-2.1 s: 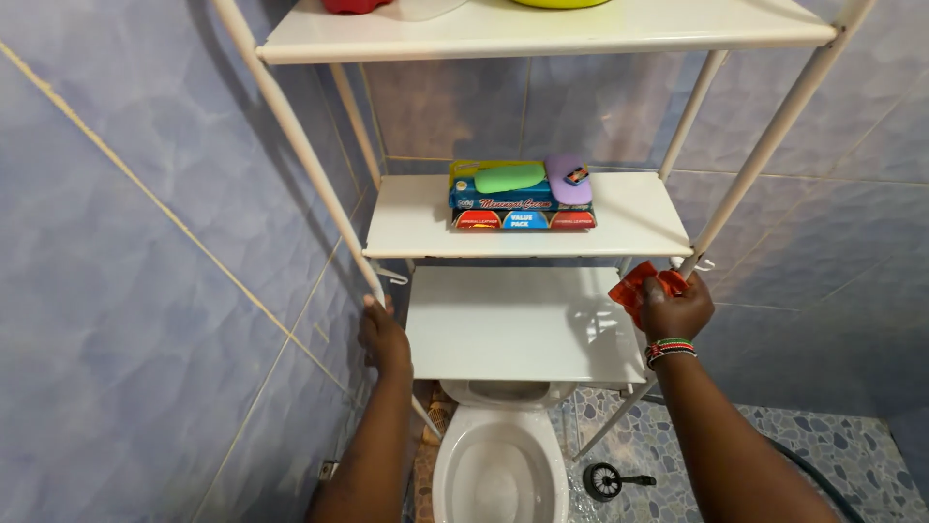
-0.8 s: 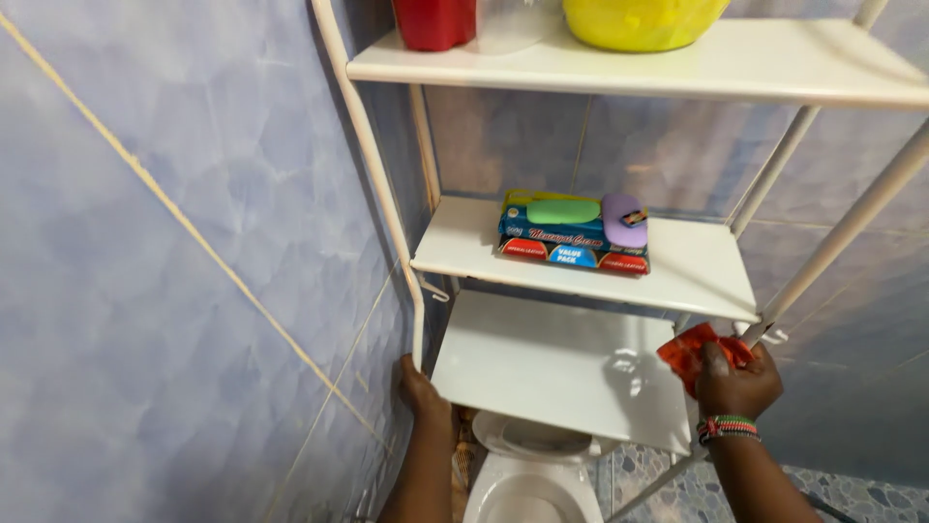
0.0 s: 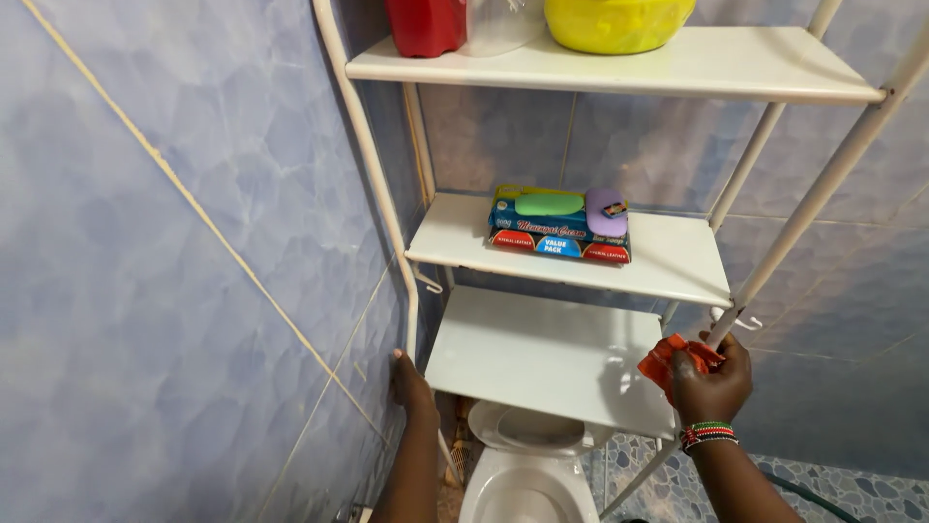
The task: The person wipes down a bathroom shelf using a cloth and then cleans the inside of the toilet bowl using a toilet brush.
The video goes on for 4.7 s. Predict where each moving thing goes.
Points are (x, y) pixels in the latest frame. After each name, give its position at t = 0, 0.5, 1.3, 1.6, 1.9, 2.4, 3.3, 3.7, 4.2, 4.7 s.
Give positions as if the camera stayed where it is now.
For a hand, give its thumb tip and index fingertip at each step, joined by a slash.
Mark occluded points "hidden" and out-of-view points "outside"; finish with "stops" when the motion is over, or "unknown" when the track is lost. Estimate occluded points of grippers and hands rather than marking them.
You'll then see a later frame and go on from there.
orange-red cloth: (669, 362) (673, 395) (660, 388) (661, 390) (662, 396) (670, 399) (679, 349) (673, 340) (671, 337) (676, 364)
white three-tier shelf rack: (566, 270) (551, 263) (557, 262) (556, 266) (555, 261) (550, 262) (546, 267) (540, 271) (545, 275) (552, 270)
left hand: (398, 351)/(399, 357) (491, 387)/(458, 357) (513, 394)/(502, 359) (513, 395)/(503, 360) (516, 395)/(503, 360) (542, 405)/(519, 364) (611, 427)/(618, 375) stops
right hand: (682, 352)/(709, 331) (689, 387)/(710, 356) (669, 382)/(691, 363) (668, 380)/(684, 368) (670, 386)/(688, 358) (677, 384)/(691, 353) (693, 333)/(699, 325) (694, 328)/(698, 323) (692, 329)/(694, 322) (693, 352)/(715, 326)

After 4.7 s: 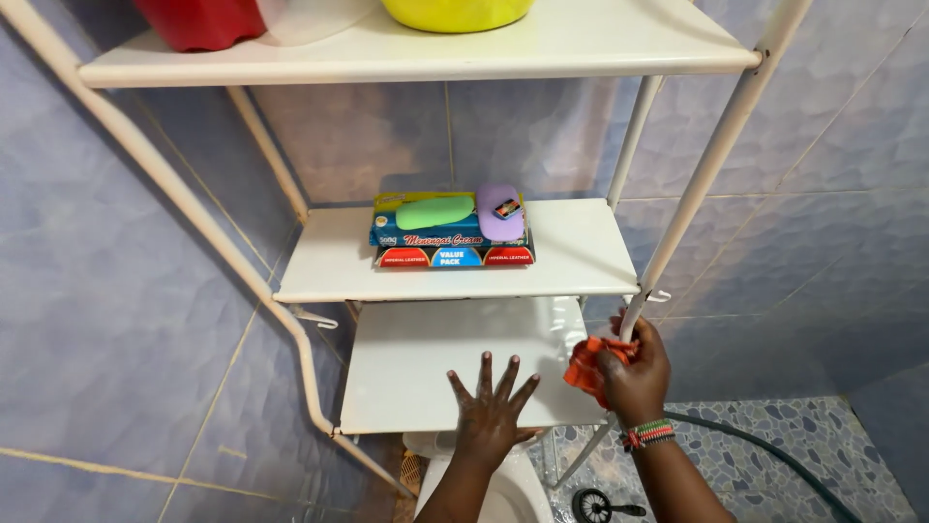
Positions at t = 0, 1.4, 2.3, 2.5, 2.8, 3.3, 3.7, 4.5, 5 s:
orange-red cloth: (591, 366) (524, 387) (528, 390) (527, 385) (531, 388) (534, 399) (513, 372) (367, 377) (434, 382)
white three-tier shelf rack: (457, 278) (478, 277) (481, 282) (483, 274) (487, 279) (480, 284) (454, 279) (478, 292) (467, 290)
left hand: (543, 438)/(534, 378) (314, 429)/(337, 424) (312, 415)/(330, 409) (310, 416)/(328, 409) (315, 422)/(334, 415) (326, 442)/(355, 438) (352, 419)/(296, 420) (324, 434)/(320, 425) (320, 442)/(318, 432)
right hand: (606, 351)/(624, 320) (532, 359)/(537, 355) (539, 356)/(542, 356) (538, 354)/(541, 354) (541, 355)/(544, 355) (548, 355)/(550, 358) (525, 376)/(539, 342) (353, 363)/(363, 333) (418, 449)/(406, 383)

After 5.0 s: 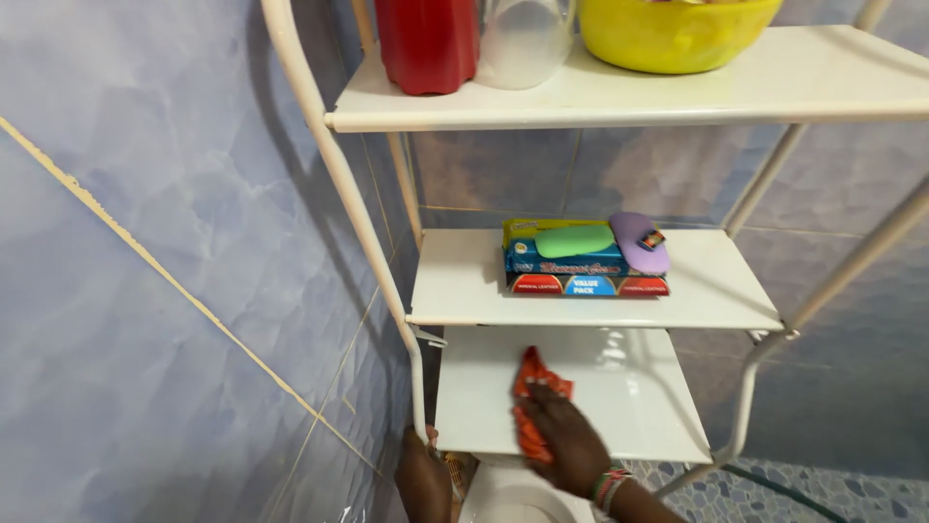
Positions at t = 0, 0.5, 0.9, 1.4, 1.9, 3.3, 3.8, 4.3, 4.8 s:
orange-red cloth: (534, 395) (644, 413) (549, 406) stops
left hand: (429, 445)/(426, 434) (451, 447)/(412, 430) (458, 447)/(417, 423) (481, 361)/(480, 334) (489, 336)/(477, 330) (404, 323)/(424, 323) stops
right hand: (531, 461)/(520, 395) (644, 445)/(658, 404) (567, 407)/(587, 349) (708, 348)/(704, 335) (666, 209)/(661, 205) (642, 227)/(643, 224) (643, 229)/(643, 222) (637, 222)/(639, 219) (702, 211)/(685, 192)

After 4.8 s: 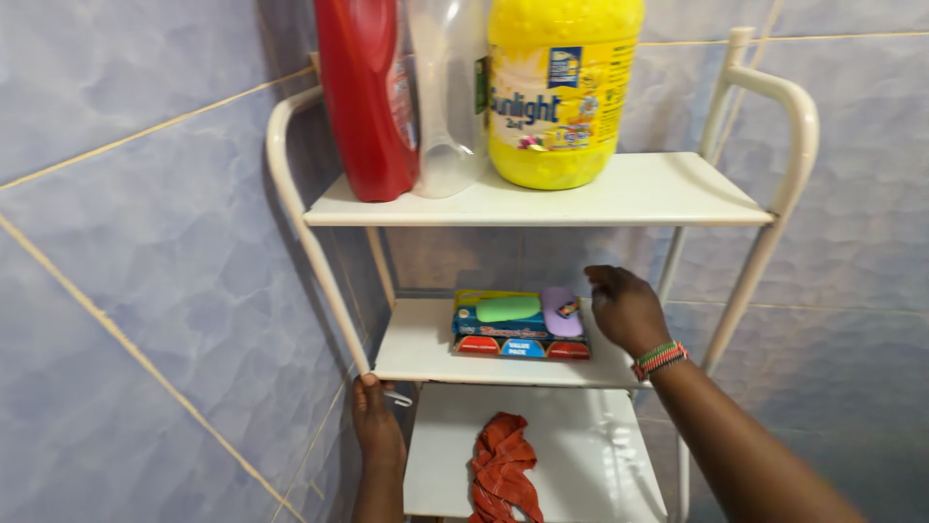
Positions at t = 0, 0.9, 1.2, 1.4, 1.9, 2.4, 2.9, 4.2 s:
left hand: (367, 378)/(382, 378) (423, 405)/(374, 406) (390, 400)/(394, 414) (385, 408)/(396, 418) (385, 410)/(397, 419) (385, 410)/(397, 418) (383, 408)/(395, 413) (390, 487)/(412, 488)
right hand: (601, 288)/(589, 273) (696, 391)/(689, 396) (713, 399)/(666, 421) (710, 400)/(665, 424) (708, 394)/(664, 418) (707, 394)/(664, 417) (701, 407)/(662, 419) (370, 449)/(369, 422)

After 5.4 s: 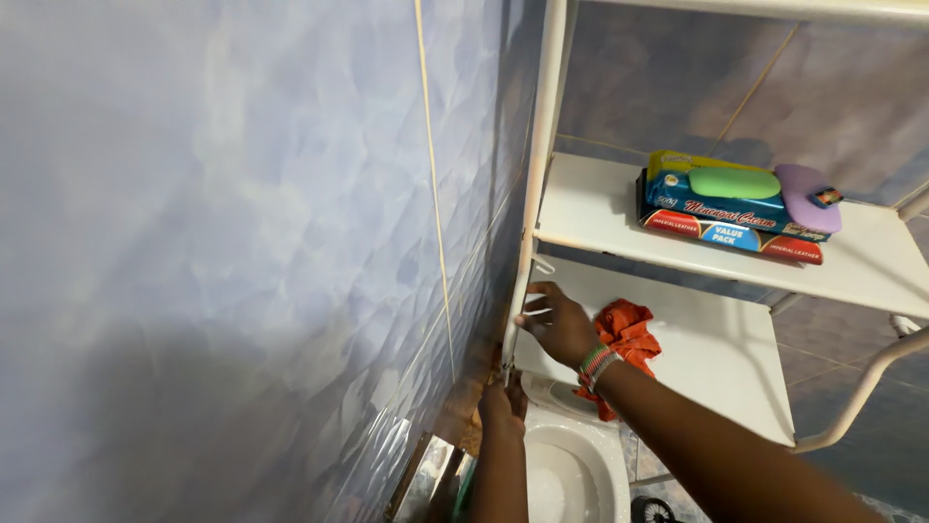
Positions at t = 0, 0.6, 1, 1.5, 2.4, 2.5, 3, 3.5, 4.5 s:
orange-red cloth: (621, 346) (638, 359) (737, 356) (800, 380) outside stops
white three-tier shelf rack: (729, 259) (755, 276) (755, 276) (755, 276) (755, 276) (755, 276) (771, 286) (778, 286) (811, 284)
left hand: (498, 372)/(505, 366) (541, 331)/(506, 314) (545, 325)/(508, 301) (702, 196)/(674, 136) outside outside outside outside outside
right hand: (524, 318)/(531, 293) (642, 367)/(653, 336) (725, 372)/(743, 349) (831, 303)/(822, 293) outside outside outside outside outside

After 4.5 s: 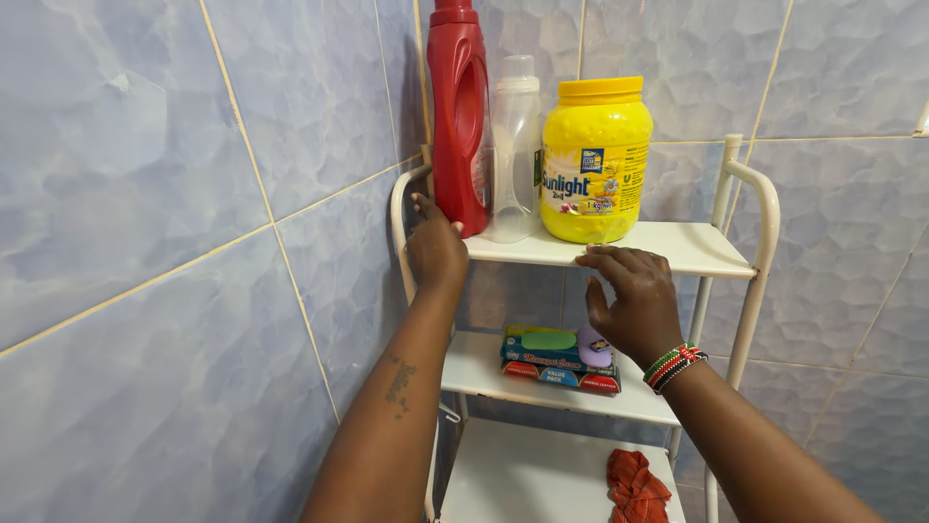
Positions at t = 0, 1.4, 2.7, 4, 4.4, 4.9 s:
orange-red cloth: (636, 487) (636, 487) (615, 498) outside outside outside
tall red detergent bottle: (459, 116) (464, 226) (464, 226) (464, 226) hidden hidden
left hand: (457, 224)/(409, 193) (446, 224)/(441, 206) (453, 479)/(423, 457) outside/(517, 521) outside outside
right hand: (593, 283)/(581, 264) (593, 292)/(585, 264) (612, 500)/(634, 466) outside outside outside

